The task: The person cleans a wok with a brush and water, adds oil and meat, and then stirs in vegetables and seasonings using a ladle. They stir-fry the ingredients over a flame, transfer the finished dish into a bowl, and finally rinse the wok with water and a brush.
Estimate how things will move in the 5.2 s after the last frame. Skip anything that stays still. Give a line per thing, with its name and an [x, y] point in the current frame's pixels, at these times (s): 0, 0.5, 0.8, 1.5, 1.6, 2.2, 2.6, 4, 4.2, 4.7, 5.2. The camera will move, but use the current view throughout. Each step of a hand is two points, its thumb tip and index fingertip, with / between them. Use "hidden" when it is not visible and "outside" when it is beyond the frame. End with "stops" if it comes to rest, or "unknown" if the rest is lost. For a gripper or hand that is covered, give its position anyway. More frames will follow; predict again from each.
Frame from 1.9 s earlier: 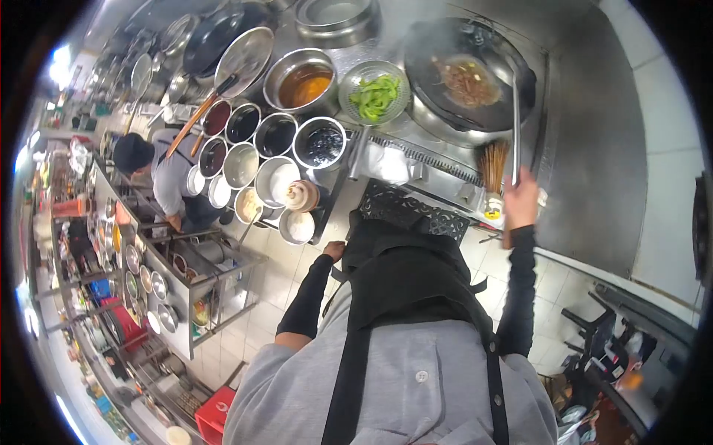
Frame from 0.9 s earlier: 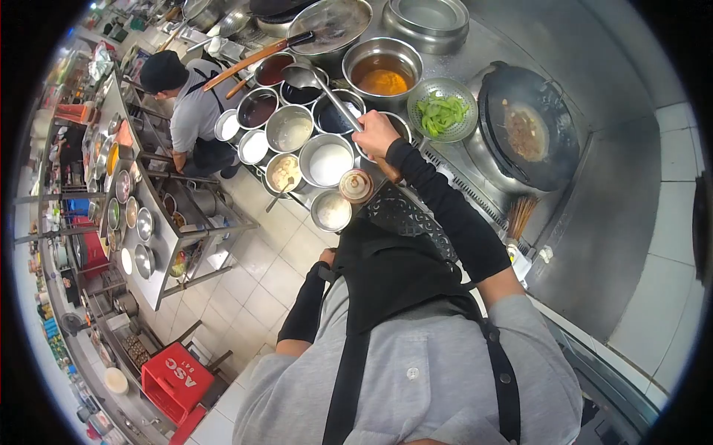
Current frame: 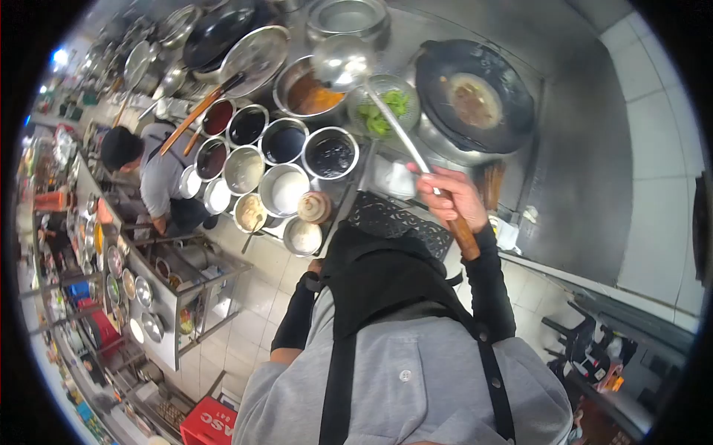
steel ladle with wooden handle: [392, 122] [505, 146] [399, 140] [318, 167] [318, 164] [467, 143] [509, 139] [375, 185] [384, 185] [521, 141] [530, 152]
sauce squeeze bottle with orange band: [314, 207] [314, 207] [314, 207] [314, 207] [314, 207] [315, 208] [314, 208] [266, 214] [266, 215] [324, 142] [423, 80]
left hand: [330, 262]/[330, 260] [331, 261]/[331, 260] [328, 266]/[328, 261] [288, 243]/[287, 235] [291, 238]/[283, 224] [337, 219]/[298, 200] [337, 215]/[296, 202] [292, 211]/[237, 207] [290, 212]/[233, 205] [361, 144]/[320, 110] [453, 99]/[463, 82]
right hand: [431, 176]/[413, 169] [488, 190]/[488, 187] [428, 213]/[422, 197] [351, 203]/[354, 204] [351, 202]/[350, 202] [480, 189]/[469, 178] [500, 162]/[500, 166] [405, 225]/[405, 225] [413, 213]/[411, 216] [514, 190]/[524, 168] [523, 177]/[523, 174]

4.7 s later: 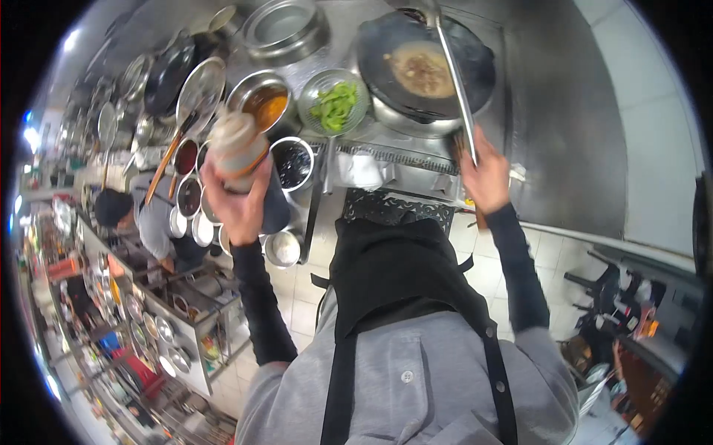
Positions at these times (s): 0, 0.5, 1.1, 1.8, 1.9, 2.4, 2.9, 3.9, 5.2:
steel ladle with wooden handle: [461, 98] [490, 106] [445, 82] [452, 103] [465, 114] [465, 108] [481, 96] [493, 117] [467, 102]
sauce squeeze bottle with orange band: [247, 167] [358, 65] [375, 93] [271, 197] [275, 202] [283, 206] stops
left hand: [267, 162]/[223, 145] [388, 75]/[393, 54] [403, 82]/[371, 65] [294, 187]/[257, 196] [298, 191]/[262, 202] [378, 222]/[364, 212] [402, 219]/[388, 213] [398, 216]/[389, 212] [346, 252]/[343, 251]
right hand: [467, 155]/[473, 127] [488, 136]/[488, 133] [471, 121]/[468, 101] [460, 134]/[460, 134] [471, 144]/[468, 145] [469, 141]/[466, 140] [478, 124]/[476, 125] [511, 165]/[510, 141] [480, 144]/[478, 127]

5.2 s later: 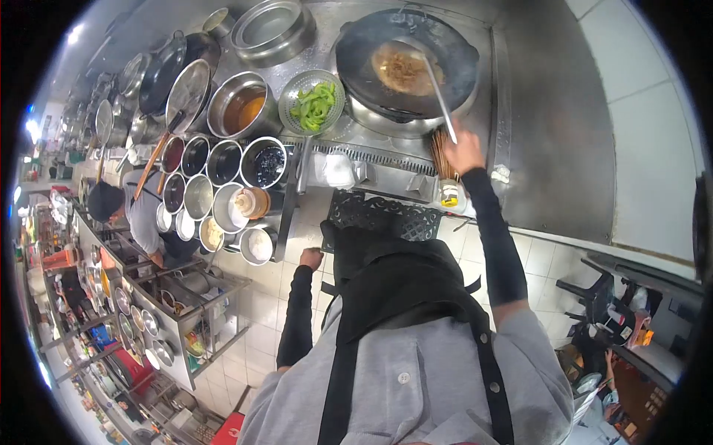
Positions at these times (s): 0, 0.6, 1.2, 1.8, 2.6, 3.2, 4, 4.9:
steel ladle with wooden handle: [439, 98] [388, 137] [183, 250] [150, 276] [148, 259] [150, 265] [141, 257] [143, 257]
small metal seasoning spoon: [214, 253] [214, 253] [201, 253] [188, 253] [260, 254] [209, 271] [220, 244] [220, 245]
left hand: [322, 252]/[320, 251] [409, 186]/[414, 184] [192, 284]/[198, 259] [152, 306]/[159, 291] [143, 282]/[151, 271] [142, 282]/[151, 276] [135, 274]/[144, 266] [137, 274]/[145, 266]
right hand: [452, 141]/[451, 124] [394, 212]/[392, 203] [280, 285]/[278, 281] [194, 262]/[194, 257] [264, 259]/[264, 258] [205, 271]/[207, 267] [222, 247]/[223, 245] [223, 251]/[224, 249]

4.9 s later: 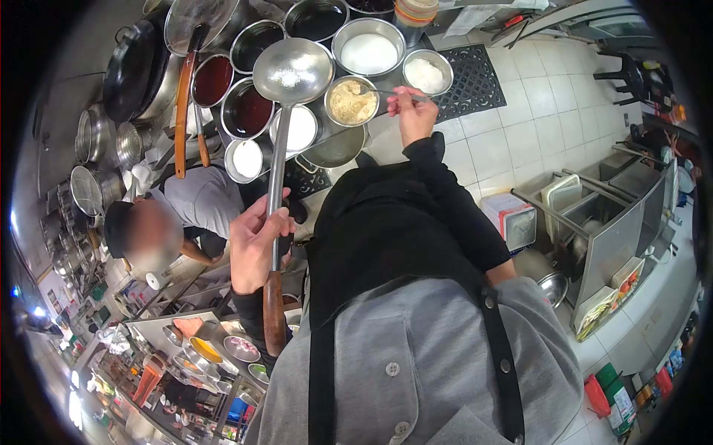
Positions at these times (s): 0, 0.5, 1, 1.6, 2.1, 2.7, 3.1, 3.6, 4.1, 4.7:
steel ladle with wooden handle: [278, 167] [273, 178] [243, 172] [259, 181] outside outside outside outside hidden hidden
small metal seasoning spoon: [384, 92] [364, 103] [314, 115] [360, 103] [364, 103] stops
left hand: [283, 210]/[286, 191] [275, 218]/[281, 201] [249, 210]/[255, 189] [262, 230]/[267, 209] outside outside [474, 28]/[448, 29] [484, 31]/[469, 36] [479, 23]/[463, 31] [465, 117]/[459, 111]
right hand: [401, 88]/[397, 89] [369, 107]/[369, 104] [319, 108]/[317, 111] [362, 111]/[362, 107] [508, 56]/[453, 36] outside outside outside outside outside

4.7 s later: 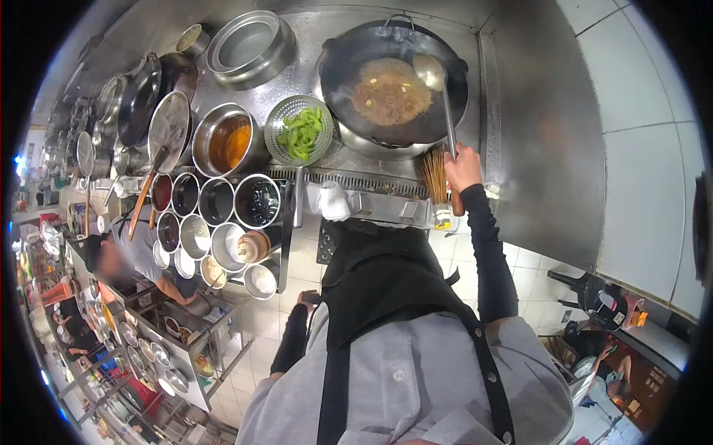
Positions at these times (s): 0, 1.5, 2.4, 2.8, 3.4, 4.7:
steel ladle with wooden handle: [449, 122] [434, 141] [436, 114] [266, 52] [240, 63] [277, 245]
left hand: [317, 300]/[319, 292] [313, 290]/[315, 281] [306, 310]/[312, 306] [240, 341]/[245, 336] [222, 275]/[231, 273] [236, 272]/[237, 270]
right hand: [447, 155]/[449, 157] [433, 187]/[437, 178] [440, 171]/[440, 162] [281, 73]/[288, 72] [245, 63]/[248, 66] [311, 246]/[291, 233]

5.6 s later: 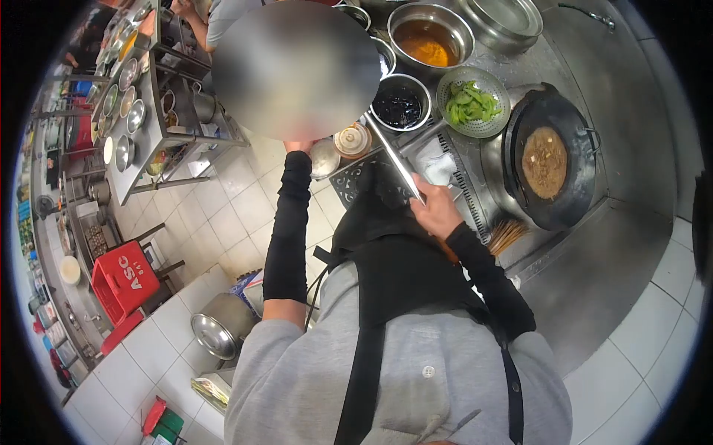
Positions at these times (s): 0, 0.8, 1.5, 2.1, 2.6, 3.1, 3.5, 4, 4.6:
steel ladle with wooden handle: [393, 158] [396, 165] [398, 164] [434, 165] [553, 212] [556, 217] [558, 239] [552, 243] [555, 261]
perforated metal strainer with handle: [472, 105] [472, 105] [472, 105] [472, 105] [463, 113] [472, 113] [481, 127] [531, 125] [552, 162]
sliced green peppers: [471, 105] [471, 105] [471, 105] [471, 105] [470, 111] [468, 109] [477, 122] [527, 122] [550, 176]
left hand: [312, 125]/[316, 125] [311, 125]/[315, 125] [312, 126]/[314, 124] [305, 129]/[300, 122] [408, 167]/[392, 147] [449, 140]/[450, 151] [461, 186]/[453, 188] [507, 192]/[501, 192] [539, 188]/[551, 171]
right hand: [417, 201]/[416, 176] [416, 197]/[414, 171] [415, 197]/[413, 171] [448, 203]/[435, 191] [546, 247]/[539, 229] [545, 224]/[542, 224] [542, 247]/[539, 248] [535, 253]/[532, 255] [542, 272]/[553, 265]

